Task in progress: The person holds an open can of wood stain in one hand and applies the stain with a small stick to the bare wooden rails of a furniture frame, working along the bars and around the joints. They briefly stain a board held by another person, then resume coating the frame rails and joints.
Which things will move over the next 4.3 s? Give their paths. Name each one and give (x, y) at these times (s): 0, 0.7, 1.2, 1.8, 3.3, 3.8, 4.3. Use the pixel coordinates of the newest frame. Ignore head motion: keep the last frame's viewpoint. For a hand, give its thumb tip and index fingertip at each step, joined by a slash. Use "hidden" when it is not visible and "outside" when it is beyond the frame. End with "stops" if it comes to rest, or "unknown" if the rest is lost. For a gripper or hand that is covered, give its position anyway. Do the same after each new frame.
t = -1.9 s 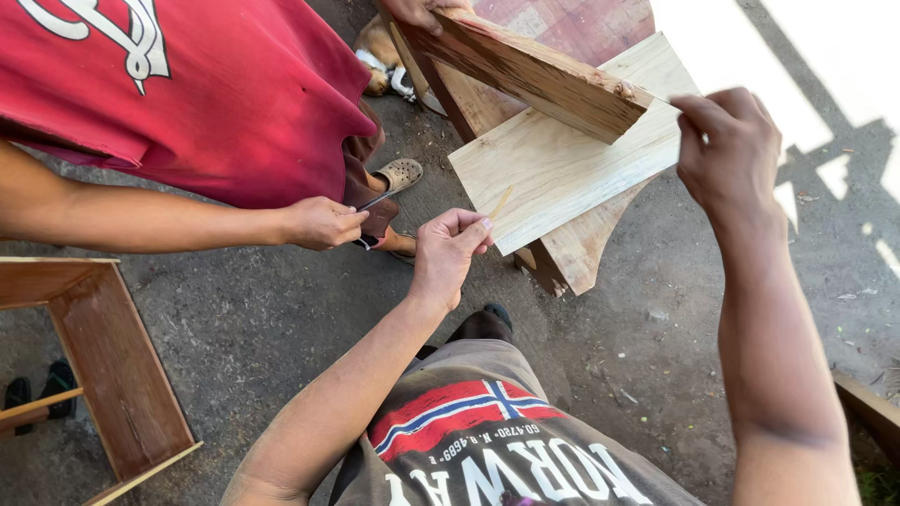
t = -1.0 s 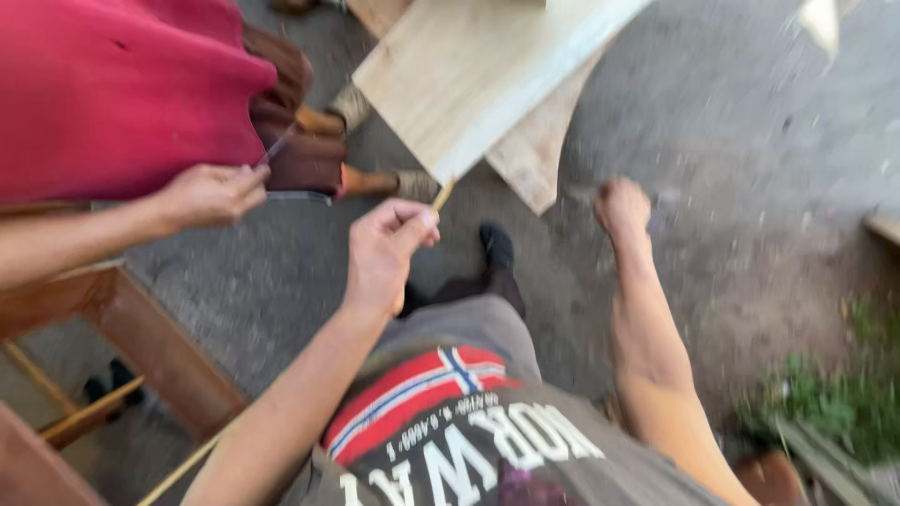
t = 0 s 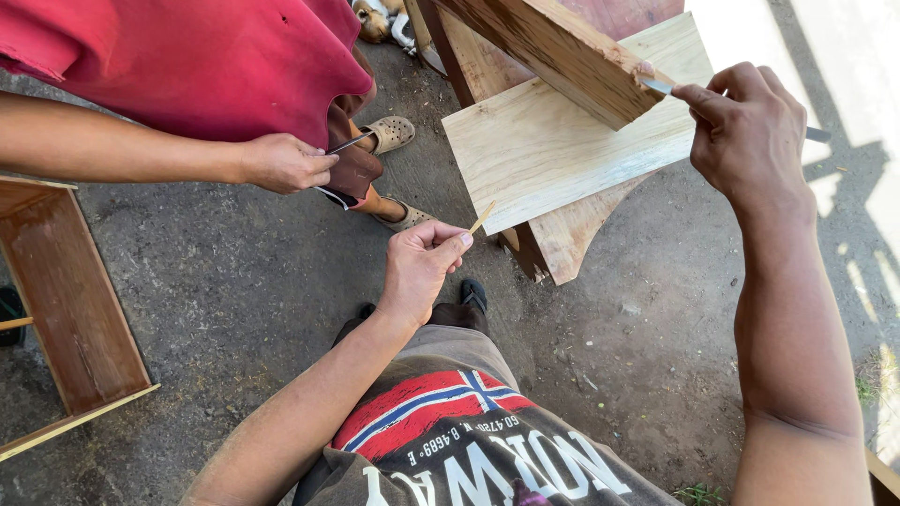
thin wooden stick: (481, 219) (464, 228) (265, 330) outside outside outside outside
metal putty knife: (682, 94) (653, 109) (364, 297) outside outside outside outside
left hand: (468, 238)/(469, 243) (451, 245)/(453, 250) (265, 359)/(270, 350) outside outside outside outside
right hand: (702, 111)/(683, 108) (676, 118)/(664, 115) (383, 303)/(366, 290) outside outside outside outside

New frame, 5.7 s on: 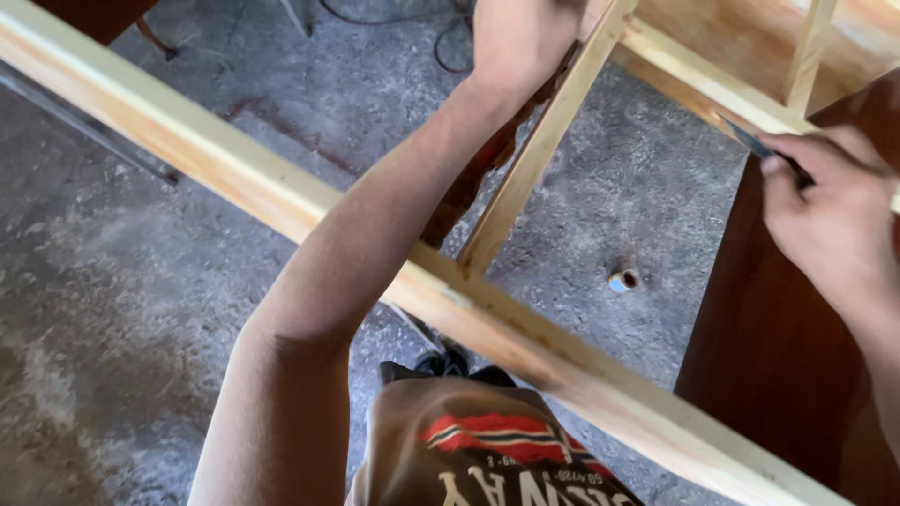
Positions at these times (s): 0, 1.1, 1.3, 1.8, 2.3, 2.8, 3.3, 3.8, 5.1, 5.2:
metal putty knife: (759, 148) (684, 71) (688, 71) (682, 76) (695, 78) (674, 64) (674, 69) (667, 69) (687, 45) (673, 56)
right hand: (780, 162)/(773, 148) (698, 92)/(677, 66) (703, 91)/(681, 67) (695, 93)/(677, 70) (704, 95)/(681, 73) (689, 82)/(666, 62) (693, 91)/(673, 67) (687, 94)/(663, 66) (698, 74)/(673, 40) (693, 82)/(670, 50)

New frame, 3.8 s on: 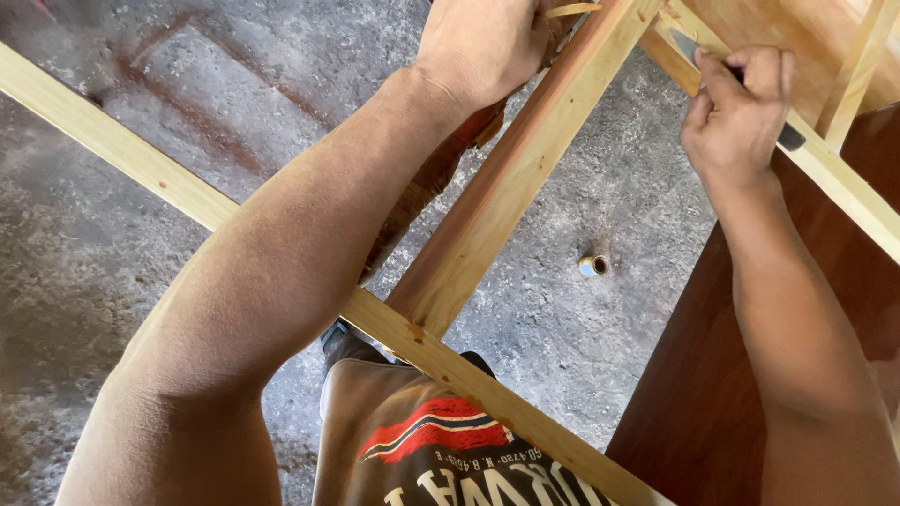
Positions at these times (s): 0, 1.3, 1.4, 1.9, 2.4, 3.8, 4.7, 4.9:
metal putty knife: (705, 62) (736, 35) (717, 47) (697, 56) (698, 43) (721, 70) (708, 69) (706, 82)
right hand: (721, 99)/(701, 58) (741, 75)/(722, 26) (732, 85)/(715, 39) (714, 95)/(694, 53) (714, 84)/(695, 38) (738, 103)/(718, 70) (722, 104)/(700, 65) (723, 116)/(703, 79)

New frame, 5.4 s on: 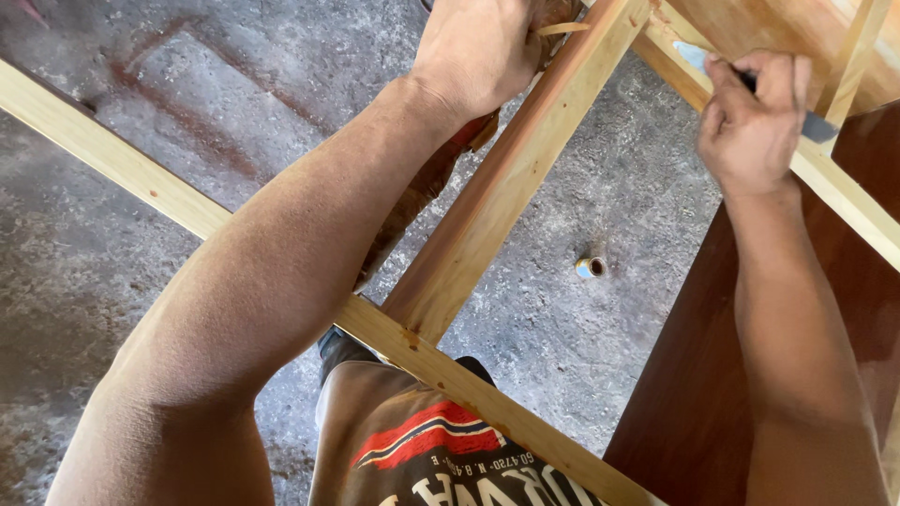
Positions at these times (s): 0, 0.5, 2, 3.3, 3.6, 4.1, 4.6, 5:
thin wooden stick: (561, 28) (561, 31) outside hidden hidden hidden hidden hidden
metal putty knife: (714, 67) (719, 68) (685, 29) (756, 63) (714, 49) (699, 50) stops
left hand: (534, 39)/(540, 18) (535, 42)/(541, 34) (586, 25)/(586, 19) (574, 56)/(572, 46) (572, 52)/(567, 42) (569, 54)/(562, 47) stops
right hand: (734, 112)/(709, 70) (746, 113)/(724, 78) (626, 48)/(641, 35) (718, 71)/(715, 73) (693, 62)/(691, 57) (688, 67)/(689, 54) (689, 65)/(690, 53) (685, 58)/(691, 45)

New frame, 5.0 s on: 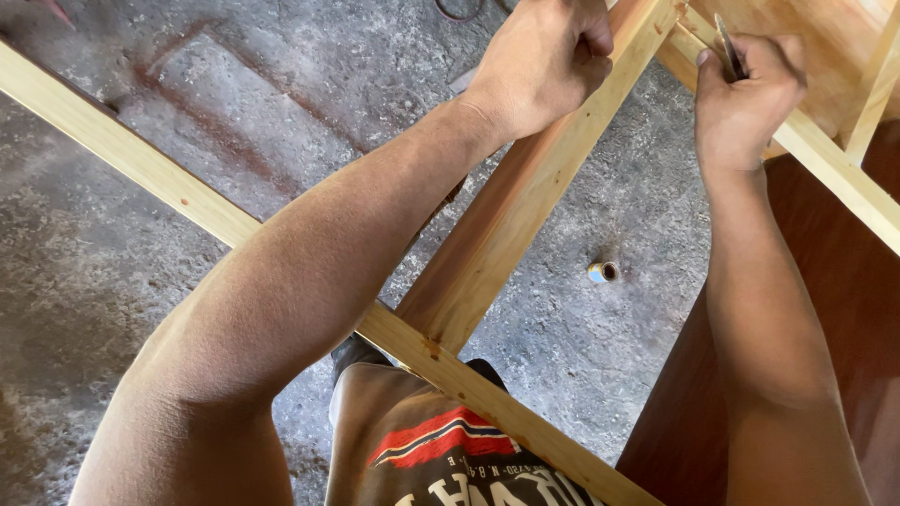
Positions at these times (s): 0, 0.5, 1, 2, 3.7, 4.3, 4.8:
metal putty knife: (731, 51) (719, 48) (717, 46) hidden (745, 59) (743, 70) (734, 75)
left hand: (597, 67)/(594, 54) (594, 63)/(594, 54) (593, 59)/(596, 60) (603, 52)/(596, 57) (669, 47)/(699, 4) (657, 66)/(675, 34) (659, 66)/(670, 39)
right hand: (714, 64)/(721, 51) (712, 63)/(714, 52) (710, 57)/(710, 47) (716, 52)/(736, 42) (701, 86)/(718, 74) (689, 82)/(719, 72) (682, 88)/(715, 78)

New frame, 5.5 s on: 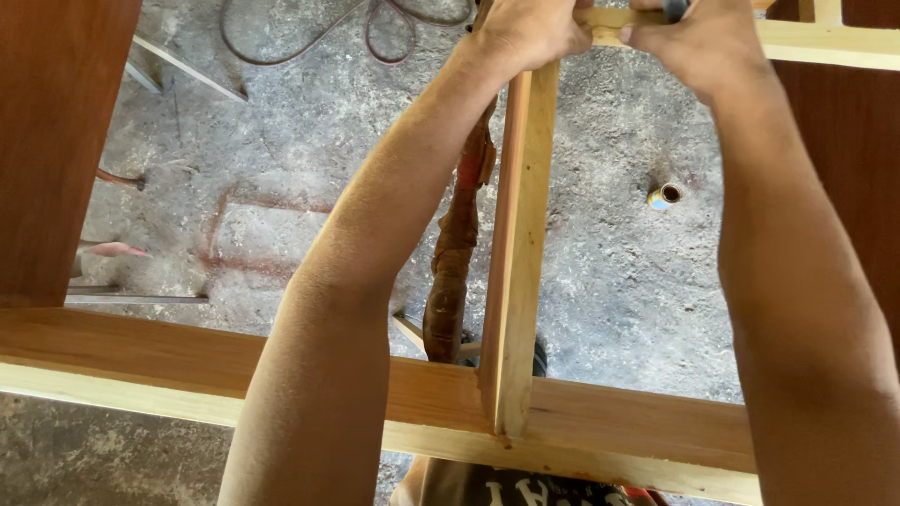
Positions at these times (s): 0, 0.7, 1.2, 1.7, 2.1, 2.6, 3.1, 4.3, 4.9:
metal putty knife: (675, 8) (656, 5) (655, 16) (782, 29) (826, 262) outside (663, 4) hidden outside
right hand: (624, 38)/(644, 26) (611, 41)/(635, 15) (610, 39)/(645, 4) (744, 73)/(791, 47) (829, 273)/(831, 244) (689, 15)/outside (622, 41)/(646, 25) (614, 43)/(622, 38) (641, 42)/(669, 24)

